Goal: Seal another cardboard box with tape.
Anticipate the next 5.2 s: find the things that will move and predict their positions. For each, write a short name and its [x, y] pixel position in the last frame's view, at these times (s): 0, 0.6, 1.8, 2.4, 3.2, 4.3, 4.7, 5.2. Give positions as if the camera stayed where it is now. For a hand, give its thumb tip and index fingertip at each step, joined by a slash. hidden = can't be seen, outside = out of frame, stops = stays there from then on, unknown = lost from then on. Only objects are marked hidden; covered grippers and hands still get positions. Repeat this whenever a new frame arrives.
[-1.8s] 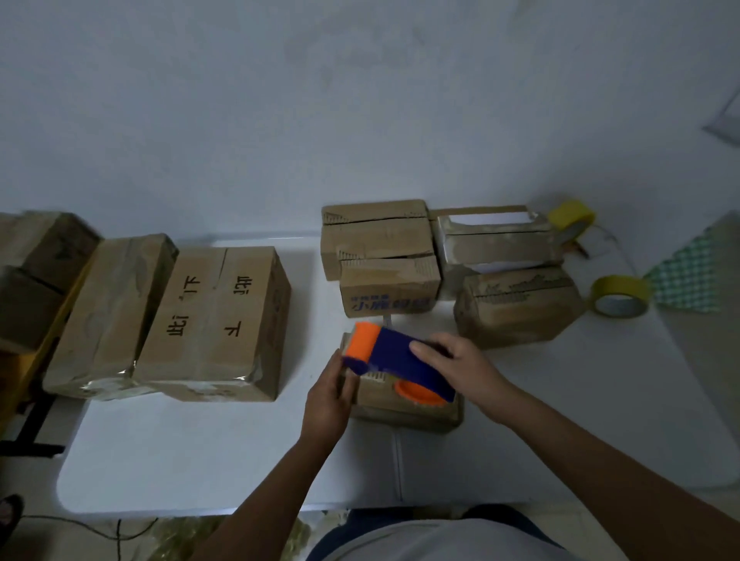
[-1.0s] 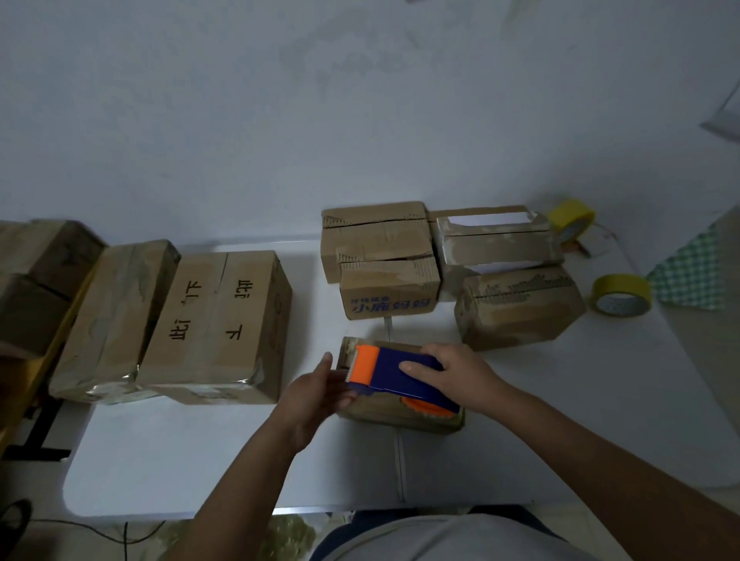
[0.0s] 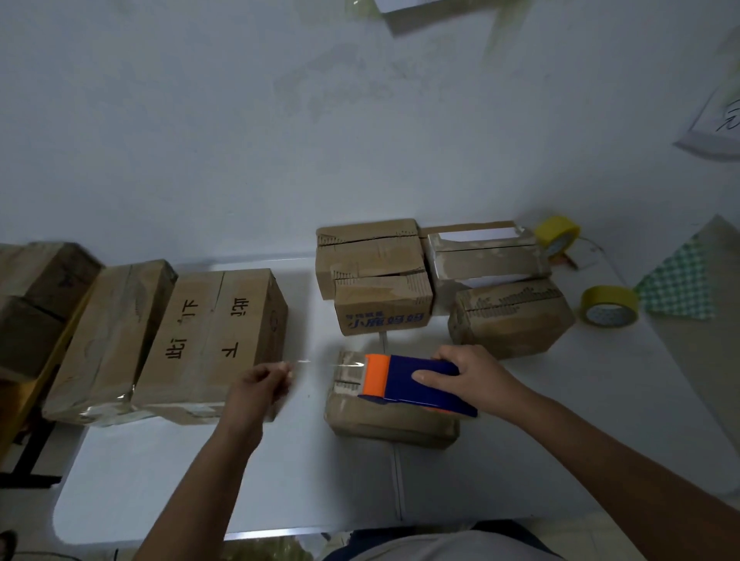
blue and orange tape dispenser: [416, 383] [415, 385] [414, 384] [472, 398] [438, 395] [477, 417] [467, 419] [468, 415]
small narrow cardboard box: [391, 411] [391, 411] [396, 412] [400, 394] [383, 382] [361, 370] stops
left hand: [285, 365]/[291, 369] [315, 382]/[317, 392] [363, 430]/[362, 347] [364, 428]/[368, 351] [364, 364]/[356, 332] [392, 375]/[390, 340] [419, 379]/[400, 348] [415, 389]/[401, 350]
right hand: [414, 372]/[427, 374] [406, 371]/[428, 376] [404, 366]/[425, 372] [463, 382]/[486, 389] [434, 380]/[452, 383] [482, 404]/[503, 414] [473, 405]/[488, 407] [470, 396]/[493, 409]

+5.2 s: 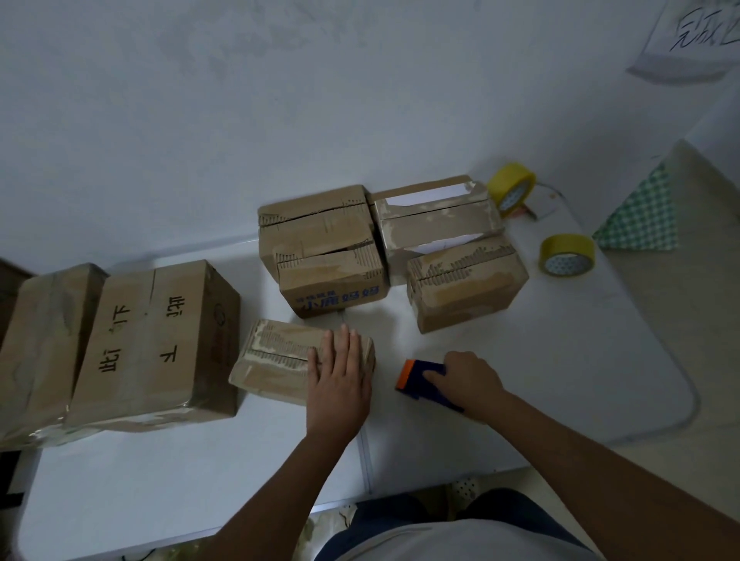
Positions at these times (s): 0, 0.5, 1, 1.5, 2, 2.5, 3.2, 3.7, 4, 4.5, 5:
blue and orange tape dispenser: [429, 384] [432, 371] [432, 371] [432, 371] [432, 371] [419, 366] [419, 367] [401, 371] [394, 379] [388, 378] [397, 374]
large cardboard box with black Chinese characters: [156, 345] [156, 345] [156, 345] [156, 335] [147, 280] [153, 285] stops
left hand: [367, 368]/[350, 331] [343, 423]/[331, 361] [341, 432]/[335, 367] [202, 397]/[179, 347] [184, 343]/[167, 289] [325, 420]/[318, 368] [307, 413]/[321, 365] [329, 365]/[348, 376] [337, 385]/[343, 384] [275, 395]/[285, 396] [243, 425]/[250, 428]
right hand: [425, 367]/[449, 377] [403, 398]/[384, 397] [389, 356]/[386, 359] [332, 357]/[338, 344] [324, 361]/[329, 353] [411, 390]/[430, 400] [441, 369]/[436, 373] [396, 349]/[409, 365] [388, 357]/[400, 370] [369, 364]/[404, 372] [373, 364]/[410, 365]

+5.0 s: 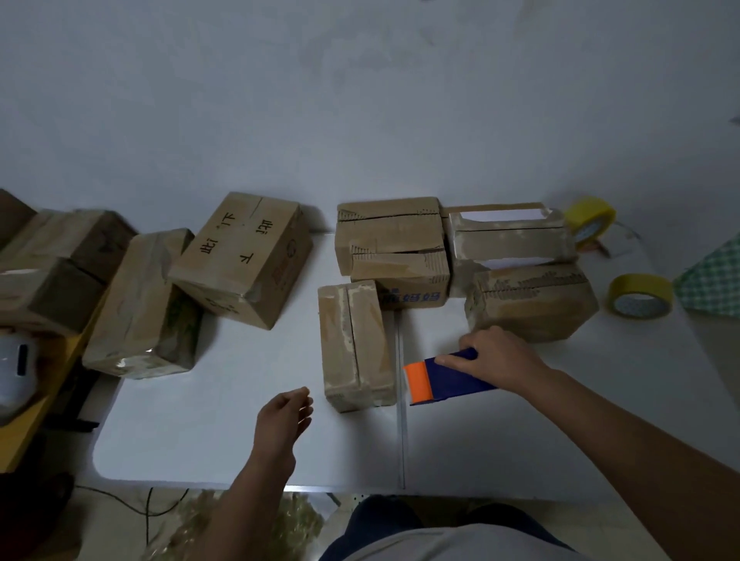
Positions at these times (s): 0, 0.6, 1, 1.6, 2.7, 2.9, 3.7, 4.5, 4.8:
blue and orange tape dispenser: [451, 376] [440, 382] [425, 397] [427, 399] [452, 395] [450, 390] [471, 389] [466, 375] [466, 375]
small narrow cardboard box: [356, 345] [356, 345] [356, 345] [356, 345] [348, 339] stops
left hand: [305, 391]/[310, 395] [324, 381]/[308, 386] [308, 377]/[296, 380] [257, 378]/[259, 365] [364, 373]/[367, 340] [371, 373]/[369, 353] [382, 373]/[382, 366] [365, 363]/[369, 340] [370, 392]/[364, 348]
right hand: [436, 357]/[471, 366] [425, 360]/[458, 372] [417, 372]/[444, 386] [417, 373]/[444, 387] [447, 372]/[477, 385] [443, 366]/[471, 375] [472, 370]/[496, 378] [402, 370]/[398, 377] [403, 370]/[400, 377]

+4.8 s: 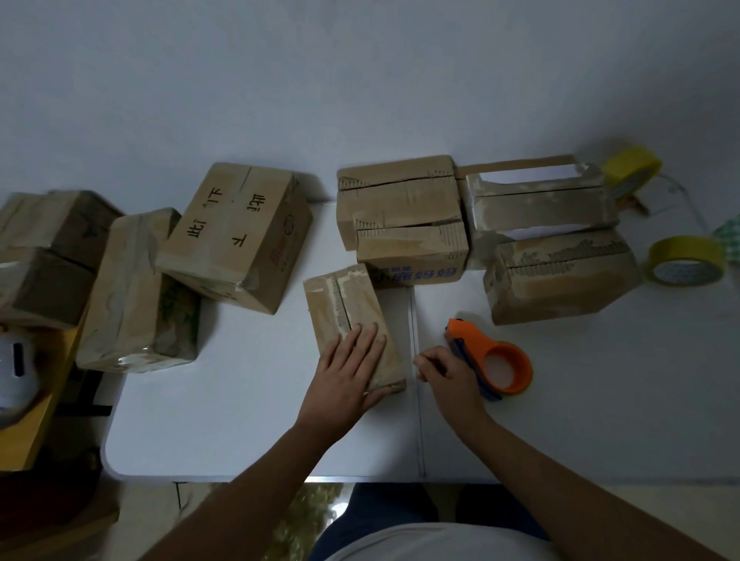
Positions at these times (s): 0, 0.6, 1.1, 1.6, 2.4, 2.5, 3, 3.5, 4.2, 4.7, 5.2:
left hand: [385, 385]/[376, 337] [387, 385]/[379, 337] [385, 384]/[377, 338] [384, 385]/[376, 337] [292, 350]/[297, 341] [292, 382]/[311, 387] [300, 400]/[326, 406] [322, 390]/[329, 408] [311, 395]/[325, 386] [332, 399]/[330, 369] [342, 355]/[320, 321]
right hand: [420, 360]/[417, 369] [409, 352]/[410, 361] [392, 362]/[396, 332] [407, 379]/[392, 369] [395, 372]/[385, 355] [364, 389]/[351, 355] [346, 399]/[339, 356] [351, 399]/[338, 356] [348, 398]/[338, 356] [350, 400]/[342, 358] [366, 345]/[375, 304]

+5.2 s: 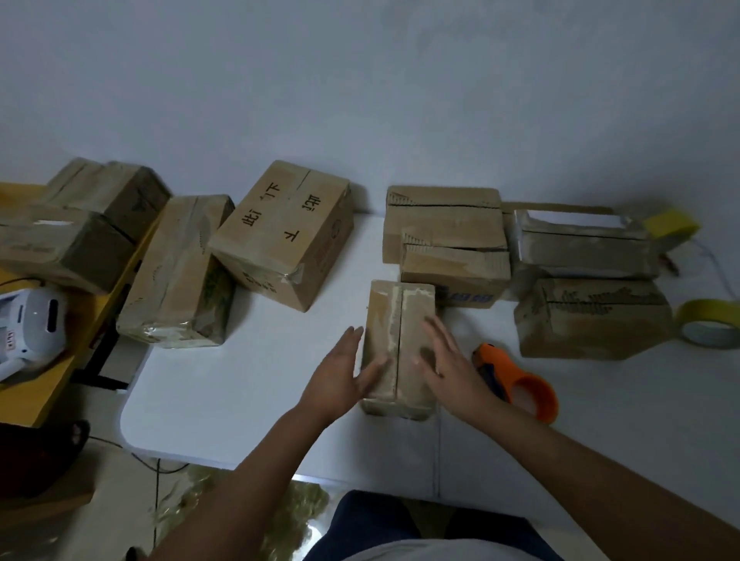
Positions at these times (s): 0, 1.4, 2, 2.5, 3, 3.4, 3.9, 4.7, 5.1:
blue and orange tape dispenser: [517, 385] [517, 385] [512, 378] [501, 375] [502, 381] [483, 378] [505, 365] [472, 386] [464, 392]
small narrow cardboard box: [400, 347] [382, 338] stops
left hand: [386, 358]/[363, 324] [427, 401]/[415, 337] [397, 393]/[403, 352] [434, 335]/[445, 349] [441, 362]/[446, 365] [409, 363]/[417, 368] [342, 384]/[342, 391] [344, 372]/[318, 378] [336, 368]/[320, 375]
right hand: [410, 352]/[421, 315] [475, 371]/[469, 364] [513, 394]/[518, 397] [516, 349]/[519, 375] [514, 348]/[517, 369] [487, 358]/[498, 372] [497, 346]/[521, 353] [459, 367]/[491, 376] [454, 373]/[485, 384]

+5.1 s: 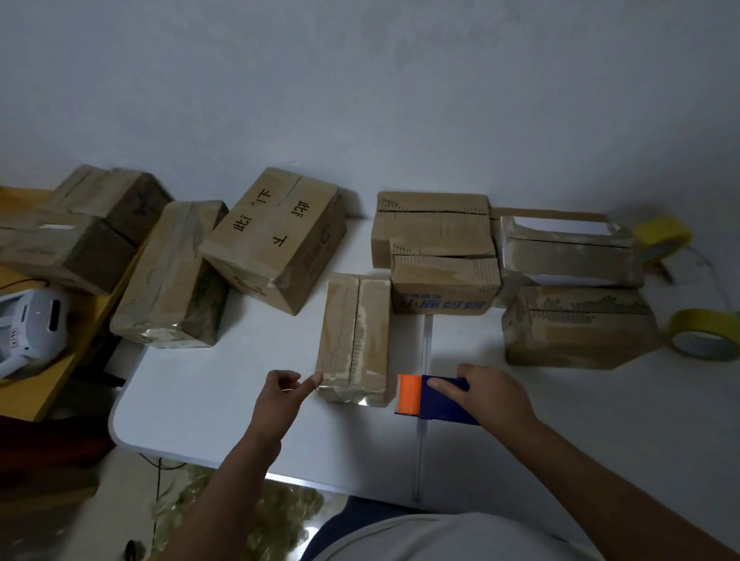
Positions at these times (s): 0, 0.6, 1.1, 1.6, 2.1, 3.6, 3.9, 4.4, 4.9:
blue and orange tape dispenser: [441, 398] [438, 401] [454, 395] [470, 396] [447, 391] [451, 369] stops
left hand: [315, 371]/[300, 378] [292, 354]/[292, 344] [383, 366]/[392, 337] [385, 369]/[390, 361] [394, 375]/[391, 370] [381, 392]/[377, 353] [381, 409]/[381, 352] [370, 402]/[383, 355] [370, 402]/[382, 356]
right hand: [430, 378]/[462, 390] [432, 381]/[462, 395] [451, 378]/[482, 387] [461, 377]/[493, 380] [446, 375]/[471, 367] [421, 372]/[415, 378] [420, 372]/[415, 379] [395, 359]/[392, 370] [406, 390]/[395, 360]

